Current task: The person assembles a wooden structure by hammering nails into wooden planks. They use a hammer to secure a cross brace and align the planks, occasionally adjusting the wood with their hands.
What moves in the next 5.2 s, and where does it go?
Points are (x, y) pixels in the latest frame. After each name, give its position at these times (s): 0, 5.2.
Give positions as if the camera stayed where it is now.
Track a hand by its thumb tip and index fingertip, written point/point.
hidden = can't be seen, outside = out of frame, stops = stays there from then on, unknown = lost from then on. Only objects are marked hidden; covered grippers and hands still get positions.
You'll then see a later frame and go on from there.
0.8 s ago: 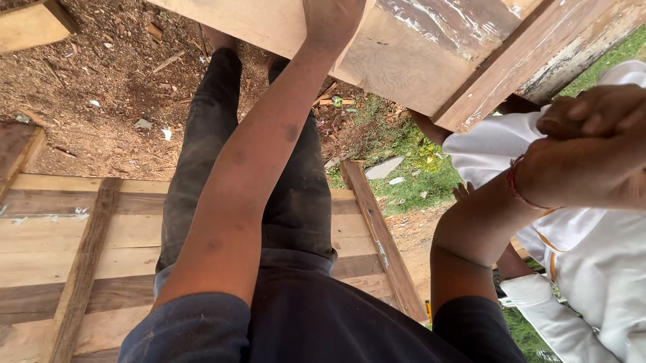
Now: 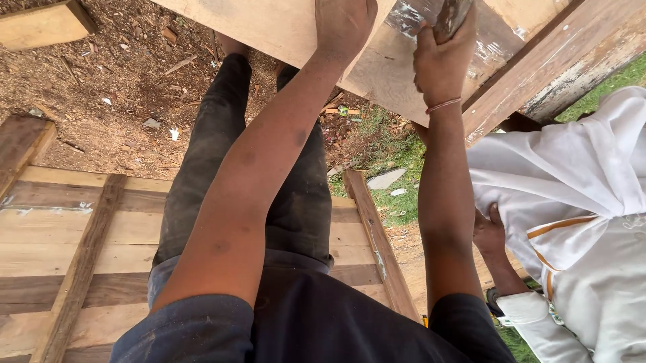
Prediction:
hammer with wooden handle: (453, 16) (402, 82)
left hand: outside/(355, 1) outside
right hand: (409, 19)/(431, 7) (353, 119)/(375, 115)

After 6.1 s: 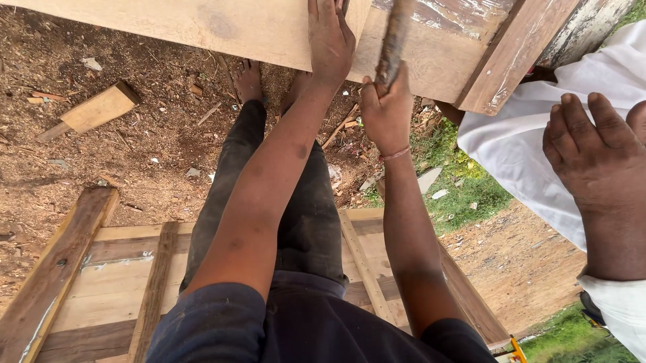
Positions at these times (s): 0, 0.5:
hammer with wooden handle: (396, 35) (490, 84)
left hand: (337, 13)/outside (337, 24)/(331, 4)
right hand: (424, 82)/(451, 66) (410, 81)/(462, 72)

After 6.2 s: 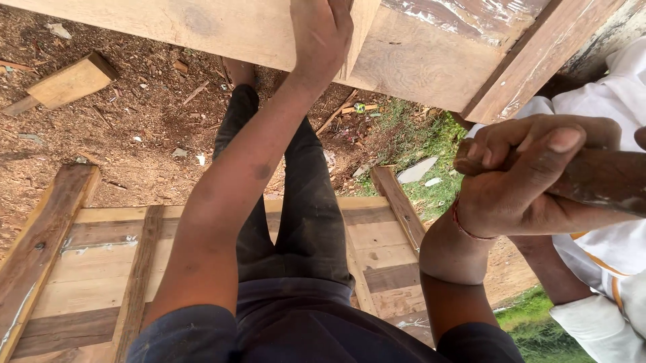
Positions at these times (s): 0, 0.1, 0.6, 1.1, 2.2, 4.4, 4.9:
hammer with wooden handle: (598, 179) (576, 120) (607, 207) (520, 181) (552, 170) (421, 24) (485, 4)
left hand: (336, 4)/outside (337, 5)/outside (343, 9)/outside (340, 12)/(333, 5) (342, 22)/(340, 5) (349, 1)/outside outside
right hand: (508, 117)/(581, 105) (464, 88)/(525, 72) (499, 104)/(564, 89) (586, 154)/(571, 158) (640, 136)/(621, 137) (397, 42)/(416, 28) (437, 62)/(447, 64)

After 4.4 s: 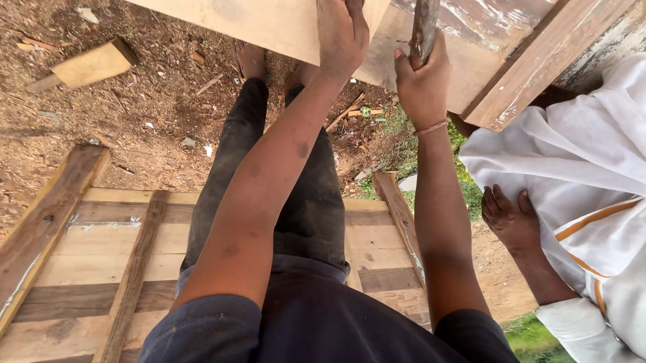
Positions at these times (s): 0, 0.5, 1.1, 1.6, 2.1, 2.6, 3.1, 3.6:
hammer with wooden handle: (425, 25) (526, 2) outside outside stops
right hand: (401, 41)/(420, 29) (438, 63)/(448, 66) (454, 33)/(485, 27) (448, 35)/(480, 25) (442, 35)/(476, 23) outside unknown

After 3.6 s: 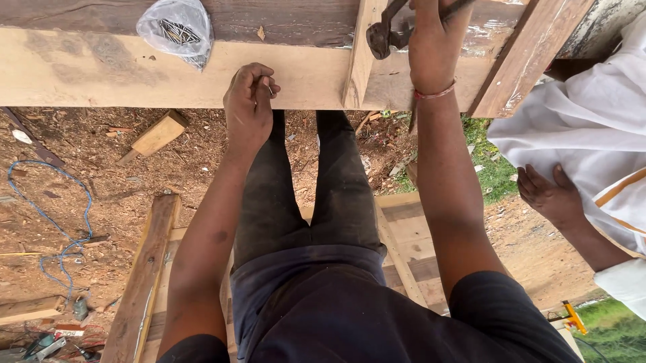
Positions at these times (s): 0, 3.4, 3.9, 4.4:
dark metal pincers: hidden (492, 45) (491, 73) hidden
small steel nail: (271, 89) hidden (323, 3) outside

